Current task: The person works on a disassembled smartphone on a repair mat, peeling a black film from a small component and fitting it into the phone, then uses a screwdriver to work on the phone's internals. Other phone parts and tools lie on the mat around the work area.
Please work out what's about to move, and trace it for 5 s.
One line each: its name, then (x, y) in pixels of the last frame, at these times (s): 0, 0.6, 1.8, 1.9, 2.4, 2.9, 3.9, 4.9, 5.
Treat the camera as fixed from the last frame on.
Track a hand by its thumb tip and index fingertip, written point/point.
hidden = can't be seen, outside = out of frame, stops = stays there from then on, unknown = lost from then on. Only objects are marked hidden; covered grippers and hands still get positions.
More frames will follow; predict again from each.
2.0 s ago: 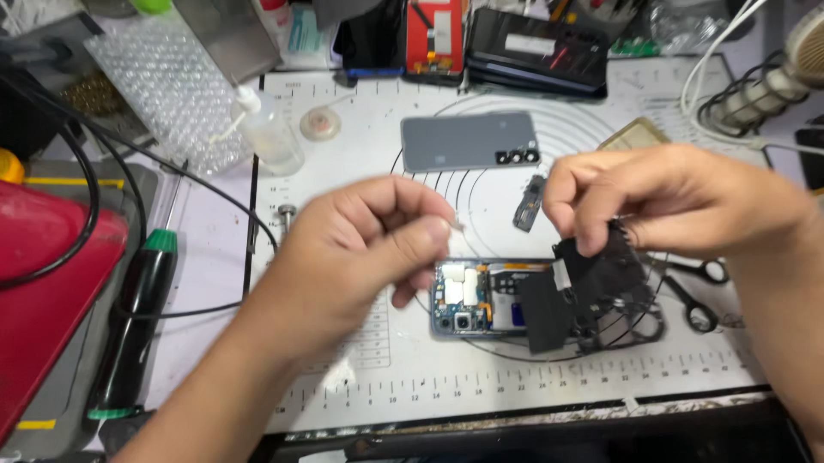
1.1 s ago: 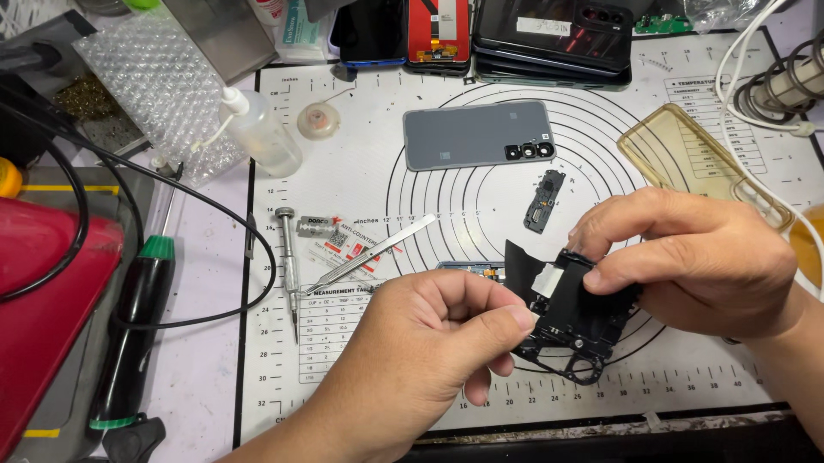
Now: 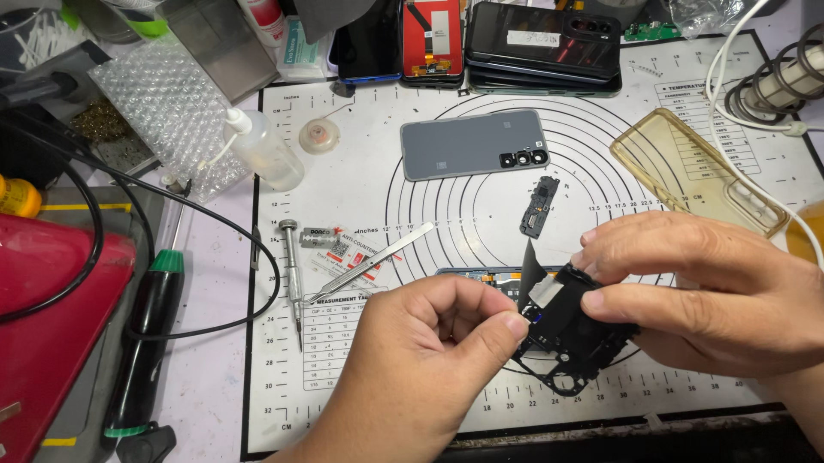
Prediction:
black phone board cover with film flap: (569, 319) outside outside outside outside outside outside outside outside
left hand: (514, 332)/(509, 340) outside outside outside outside outside outside outside outside
right hand: (594, 309)/(583, 302) outside outside outside outside outside outside outside outside

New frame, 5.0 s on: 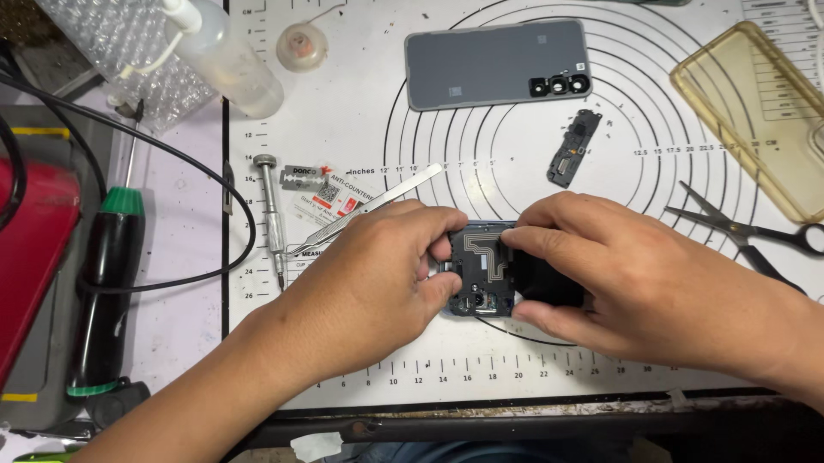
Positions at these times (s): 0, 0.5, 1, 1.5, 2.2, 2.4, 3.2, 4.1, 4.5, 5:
black phone board cover with film flap: (497, 273) (481, 257) (486, 257) (491, 281) (486, 273) (498, 269) (487, 257) (472, 245) (493, 288) (498, 291)
metal tweezers: (371, 206) (371, 206) (371, 206) (371, 206) (371, 206) (371, 206) (371, 206) (293, 195) (334, 249) (334, 249)
left hand: (459, 286)/(465, 224) (423, 238)/(435, 204) (428, 238)/(435, 201) (431, 261)/(444, 226) (378, 245)/(412, 192) (401, 250)/(426, 207) (385, 287)/(397, 286) (391, 273)/(428, 246) (408, 300)/(411, 275) (438, 287)/(434, 265)
right hand: (524, 321)/(506, 237) (499, 299)/(482, 211) (499, 302)/(489, 214) (502, 324)/(493, 234) (494, 315)/(489, 210) (513, 310)/(503, 203) (513, 381)/(458, 311) (505, 353)/(464, 295) (532, 376)/(504, 285) (540, 398)/(533, 274)

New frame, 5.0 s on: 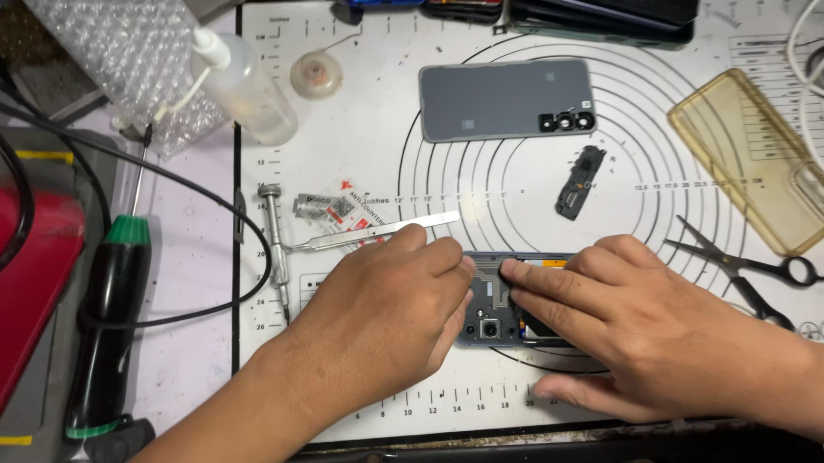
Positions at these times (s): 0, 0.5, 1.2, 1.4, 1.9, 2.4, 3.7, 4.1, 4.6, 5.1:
black phone board cover with film flap: (502, 302) (579, 324) stops
silver precision screwdriver: (276, 251) (276, 251) (276, 251) (276, 251) (292, 270) (651, 257) (595, 268) (590, 282) hidden hidden
left hand: (464, 302)/(460, 285) (493, 291)/(495, 268) (289, 212)/(288, 184) (281, 228)/(287, 202) (303, 246)/(276, 172) (710, 310)/outside (618, 330)/(700, 310) (595, 324)/(665, 308) (607, 327)/(613, 304) (570, 321)/(579, 314)
right hand: (545, 388)/(536, 290) (645, 191)/(643, 175) (640, 183)/(663, 177) (642, 177)/(657, 172) (576, 285)/(551, 244) (621, 292)/(616, 226) (572, 329)/(569, 311) (573, 317)/(574, 314) (691, 190)/(689, 172) (618, 209)/(620, 201)

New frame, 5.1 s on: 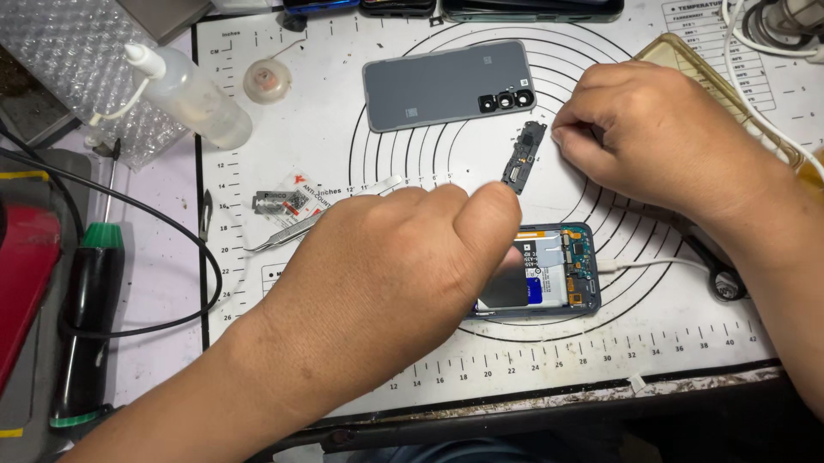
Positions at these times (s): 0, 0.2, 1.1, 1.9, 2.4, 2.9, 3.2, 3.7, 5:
left hand: (480, 258)/(482, 243) (495, 283)/(496, 263) (469, 247)/(483, 245) (498, 210)/(474, 177) (490, 211)/(489, 186) (481, 214)/(502, 186) (517, 207)/(495, 177) (503, 222)/(519, 192) (496, 209)/(505, 186)
right hand: (563, 137)/(565, 128) (558, 136)/(572, 129) (520, 255)/(527, 236) (504, 243)/(497, 229) (493, 233)/(481, 210) (491, 260)/(475, 224) (515, 212)/(499, 182) (571, 123)/(578, 118) (566, 284)/(540, 272)

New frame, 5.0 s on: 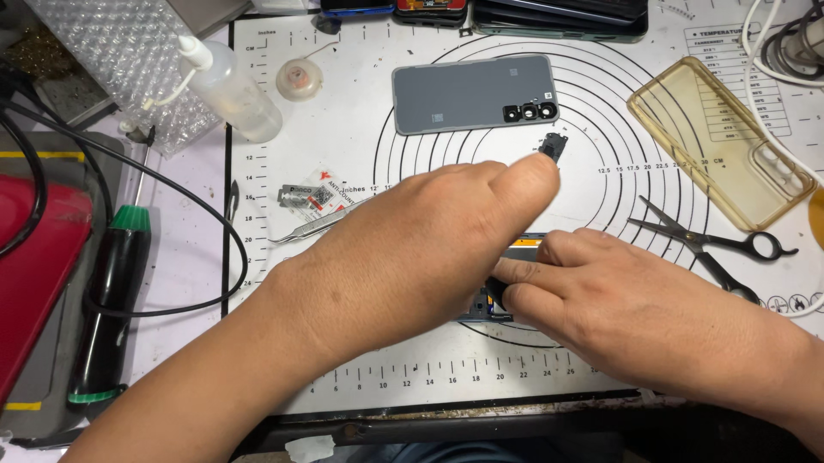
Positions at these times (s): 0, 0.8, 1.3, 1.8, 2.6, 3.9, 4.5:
left hand: (490, 236)/(500, 215) (494, 234)/(513, 214) (549, 225)/(536, 176) (518, 264)/(564, 237) (529, 351)/(565, 345) (525, 325)/(525, 332) (518, 258)/(529, 210)
right hand: (560, 316)/(534, 301) (532, 252)/(524, 241) (522, 256)/(522, 241) (513, 287)/(506, 265) (532, 318)/(490, 265) (562, 284)/(545, 257) (569, 320)/(538, 309)

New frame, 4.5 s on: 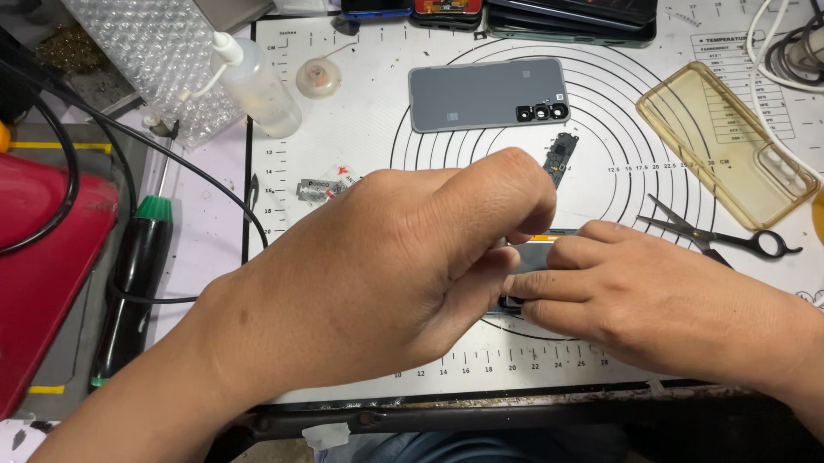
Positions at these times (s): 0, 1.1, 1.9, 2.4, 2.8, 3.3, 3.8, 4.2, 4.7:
left hand: (514, 262)/(524, 216) (506, 276)/(571, 239) (489, 269)/(506, 255) (482, 295)/(505, 289) (504, 292)/(525, 280) (518, 300)/(521, 279) (489, 265)/(498, 260) (543, 238)/(523, 207) (538, 233)/(538, 196)
right hand: (564, 324)/(534, 313) (520, 274)/(520, 256) (499, 290)/(483, 259) (505, 306)/(462, 251) (602, 134)/(602, 121) (589, 139)/(599, 136) (568, 238)/(590, 240) (529, 253)/(539, 245) (520, 247)/(526, 235)

